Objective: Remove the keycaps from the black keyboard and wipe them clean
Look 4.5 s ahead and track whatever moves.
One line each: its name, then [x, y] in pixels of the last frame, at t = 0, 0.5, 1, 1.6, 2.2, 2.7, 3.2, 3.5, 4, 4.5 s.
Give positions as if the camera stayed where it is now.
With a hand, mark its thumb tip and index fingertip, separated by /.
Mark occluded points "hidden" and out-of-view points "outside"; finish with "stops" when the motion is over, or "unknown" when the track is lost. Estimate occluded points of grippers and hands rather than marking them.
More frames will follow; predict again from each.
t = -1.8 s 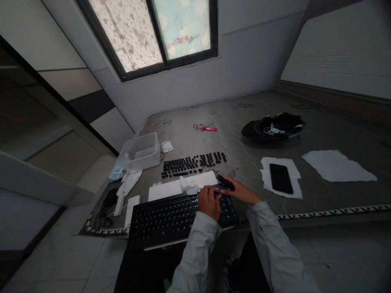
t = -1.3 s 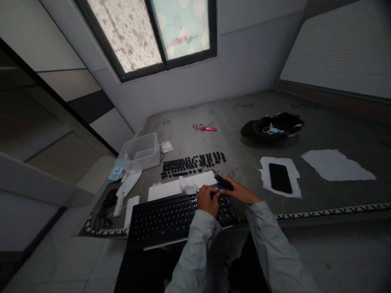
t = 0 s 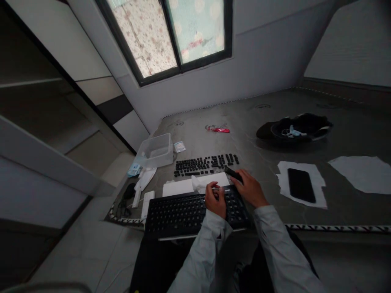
dark utility knife: [233, 174] [208, 188] [175, 190] [173, 192] [170, 190] stops
white cleaning wipe: [200, 185] [200, 185] [200, 185] [199, 186] [196, 189] [189, 182] [186, 175] [187, 173] [185, 179] [186, 193]
black keycap: hidden hidden hidden hidden hidden hidden [235, 156] [234, 156] [215, 154] [200, 180]
left hand: [221, 188]/[218, 184] [206, 193]/[207, 184] [173, 193]/[174, 188] [171, 191]/[173, 185] [193, 185]/[193, 183] [187, 181]/[184, 182] [182, 176]/[183, 174] [183, 175]/[183, 172] [182, 178]/[186, 175] [183, 191]/[185, 189]
right hand: [232, 178]/[232, 176] [210, 193]/[207, 187] [204, 190]/[204, 184] [204, 191]/[204, 191] [200, 183]/[201, 184] [230, 162]/[232, 166] [234, 153]/[236, 154] [233, 154]/[235, 155] [214, 154]/[216, 154] [200, 178]/[203, 180]

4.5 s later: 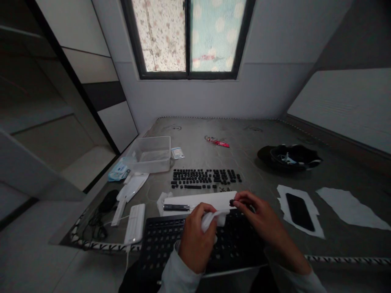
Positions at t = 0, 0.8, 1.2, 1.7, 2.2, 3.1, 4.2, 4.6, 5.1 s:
white cleaning wipe: [214, 218] [201, 191] [204, 185] [213, 189] [222, 185] [217, 188] [213, 189] [217, 190] [221, 188]
black keycap: [232, 203] [216, 201] [224, 199] [228, 197] [230, 199] [219, 202] [231, 203] [225, 201] hidden
left hand: [213, 216]/[215, 214] [205, 192]/[203, 191] [211, 191]/[210, 188] [222, 197]/[224, 193] [222, 199]/[225, 197] [216, 192]/[215, 196] [210, 192]/[208, 193] [213, 195]/[216, 192] [220, 197]/[218, 196]
right hand: [234, 201]/[233, 202] [218, 201]/[218, 204] [225, 197]/[224, 199] [231, 194]/[229, 196] [233, 196]/[230, 198] [222, 200]/[221, 203] [232, 202]/[232, 205] [219, 203]/[217, 204] [223, 201]/[220, 201]

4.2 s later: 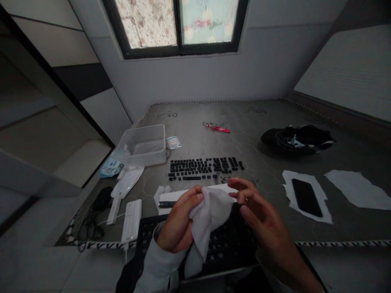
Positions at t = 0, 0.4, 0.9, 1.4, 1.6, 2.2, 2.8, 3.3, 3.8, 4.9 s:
white cleaning wipe: [209, 216] [218, 220] [222, 209] [225, 214] [222, 207] [222, 216] [226, 219] [222, 216] [233, 226] [230, 224]
black keycap: [236, 208] [229, 204] hidden hidden hidden hidden hidden hidden hidden [225, 202]
left hand: [208, 195]/[206, 194] [212, 200]/[216, 193] [222, 200]/[219, 198] [216, 197]/[218, 196] [217, 196]/[215, 195] [218, 200]/[223, 197] [218, 203]/[224, 201] [220, 201]/[223, 199] [229, 205]/[231, 205] [230, 207]/[227, 200]
right hand: [238, 208]/[237, 210] [220, 207]/[218, 207] [225, 203]/[221, 203] [230, 200]/[227, 204] [233, 200]/[225, 207] [226, 198]/[220, 197] [224, 201]/[220, 194] [223, 211]/[219, 196] [229, 201]/[228, 199] [228, 201]/[228, 203]

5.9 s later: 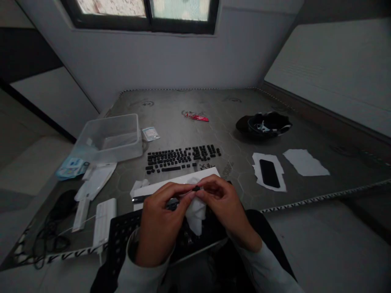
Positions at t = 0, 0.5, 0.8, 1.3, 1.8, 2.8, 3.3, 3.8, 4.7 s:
white cleaning wipe: [197, 212] [203, 211] [201, 216] [202, 218] [201, 219] [202, 218] [202, 217] [201, 214] [200, 209]
black keycap: [197, 188] [217, 193] [242, 199] [232, 200] [233, 200] [231, 198] [231, 195] hidden hidden
left hand: [195, 194]/[196, 189] [199, 200]/[202, 198] [193, 203]/[195, 200] [194, 204]/[194, 202] [192, 204]/[193, 202] [194, 203]/[195, 200] [193, 202]/[195, 200] [191, 201]/[194, 200] [188, 196]/[193, 195]
right hand: [196, 192]/[196, 187] [219, 195]/[217, 194] [241, 200]/[241, 200] [232, 198]/[233, 201] [233, 198]/[234, 202] [230, 199]/[239, 197] [233, 197]/[242, 198] [236, 171]/[241, 173] [217, 149]/[219, 150]

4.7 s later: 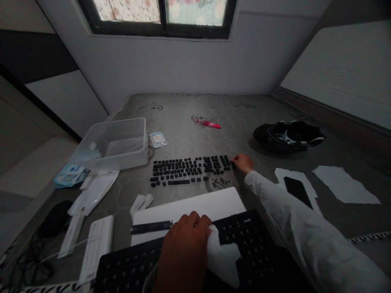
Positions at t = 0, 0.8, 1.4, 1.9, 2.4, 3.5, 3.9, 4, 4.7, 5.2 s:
white cleaning wipe: [222, 256] [217, 263] [228, 260] [223, 244] [210, 237] [217, 248] [215, 261] [214, 259] [224, 282] [232, 270]
black keycap: [232, 162] [248, 240] hidden hidden hidden hidden hidden hidden hidden hidden
left hand: [204, 231]/[210, 229] [206, 223]/[206, 221] [220, 233]/[216, 214] [227, 233]/[227, 218] [222, 230]/[215, 222] [230, 238]/[220, 227] [226, 237]/[219, 215] [228, 242]/[218, 213] [240, 253]/[232, 237] [244, 254]/[231, 225]
right hand: [232, 160]/[234, 161] [248, 228]/[243, 223] [228, 235]/[221, 227] [227, 229]/[222, 224] [221, 237]/[224, 235] [228, 232]/[217, 219] [224, 239]/[215, 215] [222, 240]/[215, 214] [226, 245]/[223, 242] [228, 258]/[223, 235]

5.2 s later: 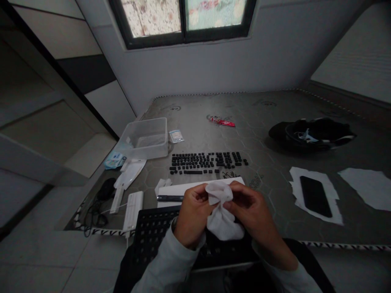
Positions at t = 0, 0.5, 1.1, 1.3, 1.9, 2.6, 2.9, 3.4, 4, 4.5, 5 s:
white cleaning wipe: [222, 210] [219, 206] [225, 204] [222, 200] [218, 195] [220, 195] [215, 192] [217, 195] [212, 195] [213, 198] [212, 200]
black keycap: hidden hidden hidden [225, 194] [223, 190] [225, 191] [233, 186] [266, 222] [262, 223] stops
left hand: [230, 201]/[226, 189] [228, 197]/[223, 185] [230, 195]/[227, 185] [225, 190]/[224, 182] [222, 190]/[218, 182] [222, 189]/[221, 181] [216, 182]/[214, 177] [218, 186]/[214, 183] [214, 187]/[209, 182] [214, 191]/[210, 183] [213, 193]/[209, 185]
right hand: [220, 203]/[219, 192] [216, 199]/[216, 185] [225, 195]/[221, 185] [225, 192]/[224, 182] [222, 194]/[220, 188] [223, 195]/[222, 188] [231, 188]/[233, 184] [265, 221]/[264, 218] [264, 224]/[262, 222] [263, 224]/[262, 223] [262, 223]/[268, 222]

